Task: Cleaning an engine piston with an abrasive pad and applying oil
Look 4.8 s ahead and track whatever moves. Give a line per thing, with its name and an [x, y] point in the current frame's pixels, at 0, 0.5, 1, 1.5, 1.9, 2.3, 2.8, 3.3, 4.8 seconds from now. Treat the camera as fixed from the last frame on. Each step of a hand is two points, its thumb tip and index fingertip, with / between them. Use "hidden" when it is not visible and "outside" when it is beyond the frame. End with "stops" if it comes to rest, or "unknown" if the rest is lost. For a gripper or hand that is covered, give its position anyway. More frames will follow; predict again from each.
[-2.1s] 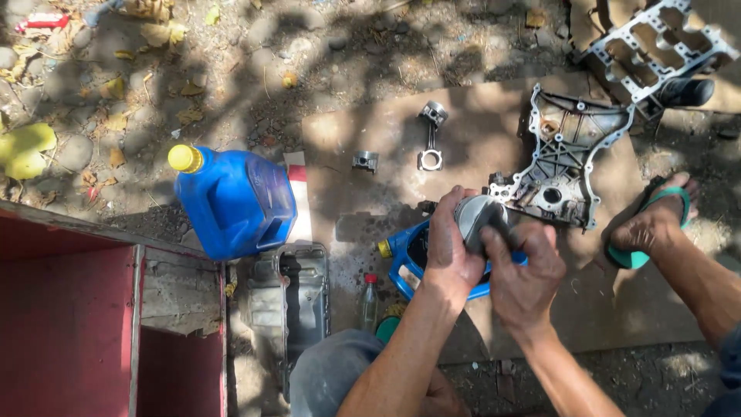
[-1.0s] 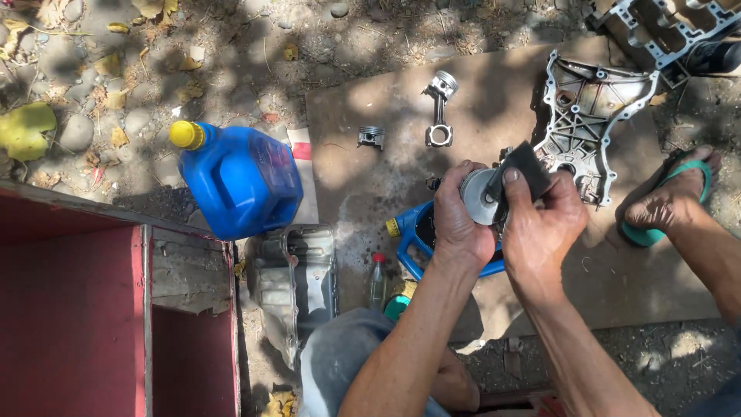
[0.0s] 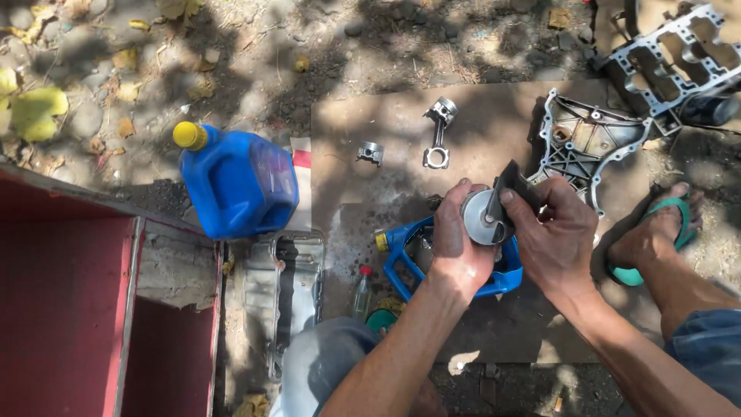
piston with dark connecting rod: [483, 218] [484, 214] [479, 221] [494, 218] [498, 220] [494, 211] [500, 169] [533, 191] [499, 208]
dark abrasive pad: [512, 189] [520, 194] [504, 212] [518, 198] [533, 168] [497, 218] hidden hidden [532, 174]
left hand: [465, 186]/[481, 192] [476, 184]/[486, 183] [468, 191]/[484, 196] [472, 195]/[498, 201] [468, 191]/[495, 193] [469, 196]/[499, 197] [485, 163]/[499, 163] [512, 162]/[526, 150] [489, 176]/[495, 163]
right hand: [502, 190]/[524, 211] [509, 215]/[521, 210] [503, 230]/[526, 234] [510, 217]/[541, 235] [516, 190]/[554, 210] [504, 227]/[528, 235] [528, 191]/[518, 190] unknown

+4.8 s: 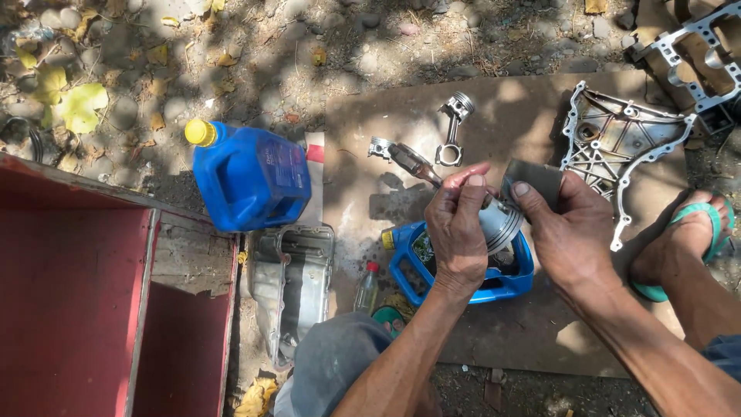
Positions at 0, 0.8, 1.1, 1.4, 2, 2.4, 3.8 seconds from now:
piston with dark connecting rod: [491, 218] [487, 223] [477, 210] [480, 211] [508, 217] [498, 225] [442, 200]
dark abrasive pad: [533, 183] [514, 224] [523, 207] [522, 208] [615, 162] [548, 190] [492, 247]
left hand: [480, 185]/[490, 170] [476, 180]/[500, 194] [447, 177]/[485, 200] [454, 170]/[480, 196] [485, 173]/[513, 191] [493, 186]/[508, 185] [444, 179]/[438, 176]
right hand: [517, 196]/[522, 198] [507, 232]/[521, 209] [500, 226]/[493, 210] [516, 212]/[507, 232] [585, 172]/[585, 172] [531, 198]/[551, 211] [500, 253]/[500, 248]

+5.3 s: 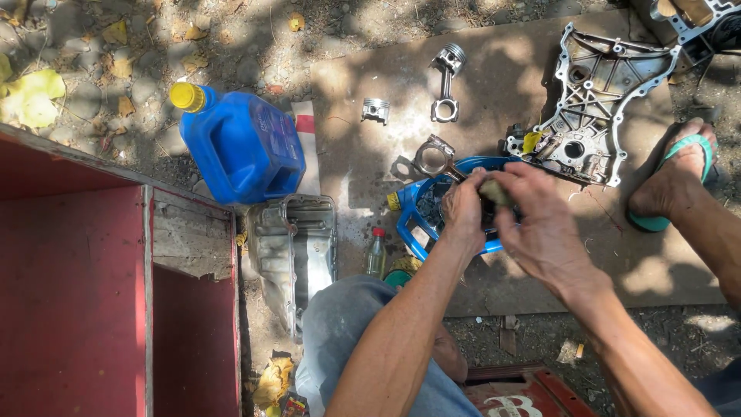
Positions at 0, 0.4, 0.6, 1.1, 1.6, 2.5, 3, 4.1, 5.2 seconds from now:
piston with dark connecting rod: [482, 199] [490, 200] [485, 191] [493, 193] [490, 192] [489, 202] [487, 209] [476, 212] [480, 135]
small yellowish sponge: [496, 192] [523, 180] [487, 211] [531, 178] [536, 180] [513, 187] [522, 160] hidden hidden
clear plastic bottle with red cap: [375, 256] [375, 256] [375, 256] [375, 256] [375, 256] [375, 256] [375, 256] [375, 256] [363, 247]
left hand: [481, 170]/[487, 181] [485, 164]/[484, 177] [488, 172]/[491, 182] [499, 181]/[491, 160] [485, 166]/[491, 151] [485, 163]/[497, 174] [489, 204]/[489, 195] [483, 171]/[483, 196] [468, 119]/[485, 108]
right hand: [506, 203]/[499, 177] [522, 188]/[519, 165] [499, 211]/[491, 192] [528, 178]/[528, 160] [512, 177]/[506, 174] [505, 184]/[494, 171] [521, 164]/[509, 169] [500, 160]/[501, 186] [427, 229]/[429, 236]

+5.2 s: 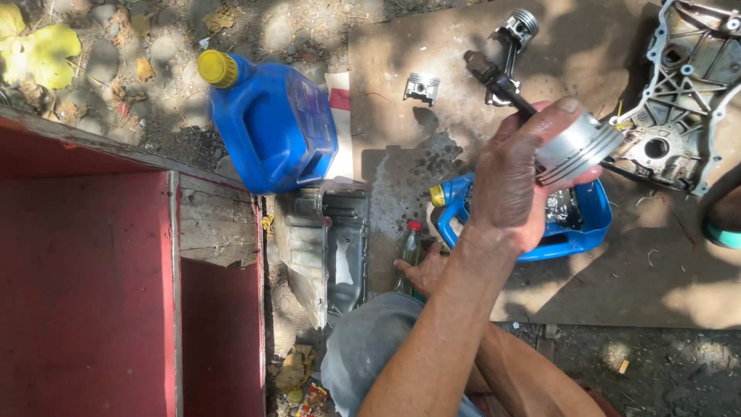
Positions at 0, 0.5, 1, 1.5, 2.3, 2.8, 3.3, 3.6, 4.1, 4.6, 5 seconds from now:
piston with dark connecting rod: [565, 141] [552, 145] [572, 191] [589, 192] [595, 203] [613, 205] [610, 189] [576, 181] [563, 186] [593, 185] [596, 192]
clear plastic bottle with red cap: [408, 257] [433, 258] outside outside outside outside outside outside outside outside outside
left hand: [562, 124]/[569, 108] [556, 116]/[572, 107] [576, 172]/[575, 166] [610, 171]/[587, 164] [605, 182]/[607, 171] [624, 183]/[616, 157] [615, 173]/[614, 161] [592, 173]/[585, 134] [582, 192]/[563, 151] [594, 206]/[605, 171] [605, 198]/[589, 173]
right hand: [460, 229]/[460, 236] [450, 259]/[455, 253] [714, 239]/outside outside outside outside outside outside outside outside outside/[740, 129]

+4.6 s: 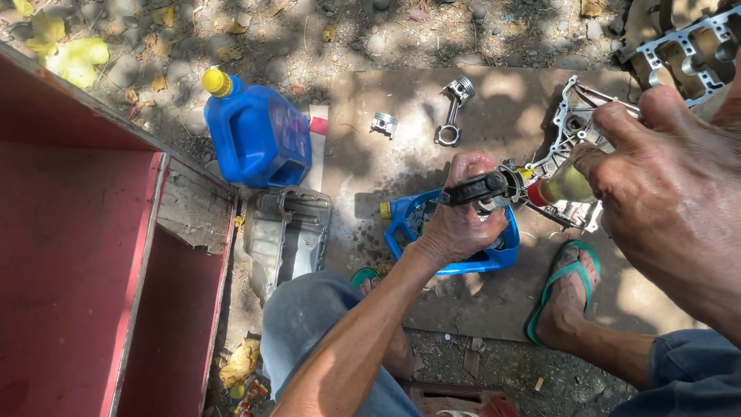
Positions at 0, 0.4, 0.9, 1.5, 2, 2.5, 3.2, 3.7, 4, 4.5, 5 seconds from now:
piston with dark connecting rod: [493, 191] [501, 200] [476, 219] [485, 204] [478, 200] [457, 209] [476, 202] [480, 196] [480, 197] [492, 187] [496, 201]
clear plastic bottle with red cap: [573, 182] [573, 179] [567, 188] [557, 198] [565, 189] [569, 169] [560, 189] [569, 185] [560, 195] [589, 169] [583, 186]
left hand: [498, 210]/[498, 179] [507, 204]/[497, 185] [464, 196]/[470, 200] [485, 182]/[482, 191] [490, 221]/[479, 189] [455, 223]/[452, 193] [457, 172]/[476, 174] [463, 166]/[489, 175] [465, 171]/[489, 179] [507, 213]/[479, 154] [499, 217]/[502, 173]
right hand: [585, 243]/[618, 204] [617, 187]/[589, 154] [615, 181]/[580, 152] [574, 243]/[597, 202] [607, 182]/[577, 160] [621, 170]/[582, 134] [612, 221]/[587, 167] [613, 199]/[581, 180] [601, 208]/[584, 177] [635, 180]/[597, 144] [626, 177]/[588, 171]

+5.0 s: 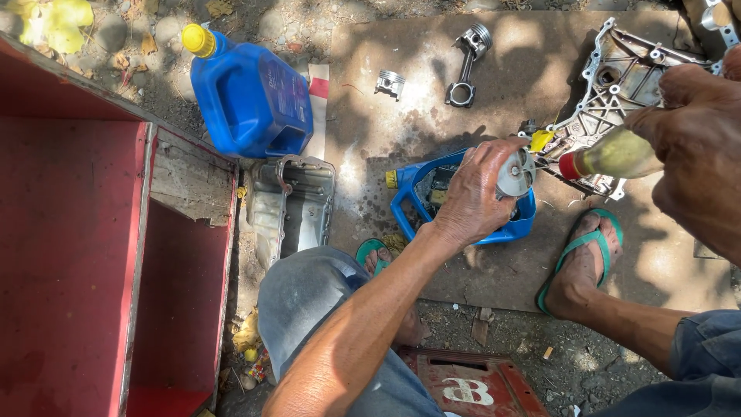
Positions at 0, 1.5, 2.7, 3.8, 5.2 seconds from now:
piston with dark connecting rod: [515, 174] [500, 171] [503, 119] [473, 138] [523, 57]
clear plastic bottle with red cap: [619, 155] [580, 166] [663, 87] [663, 89] [592, 208]
left hand: [518, 191]/[523, 143] [518, 184]/[491, 141] [514, 165]/[501, 68] [478, 133]/[470, 123] [541, 62]/[514, 53]
right hand: [674, 144]/[627, 138] [593, 229]/[618, 186] [648, 138]/[696, 62] [652, 135]/[705, 65] [595, 239]/[588, 199]

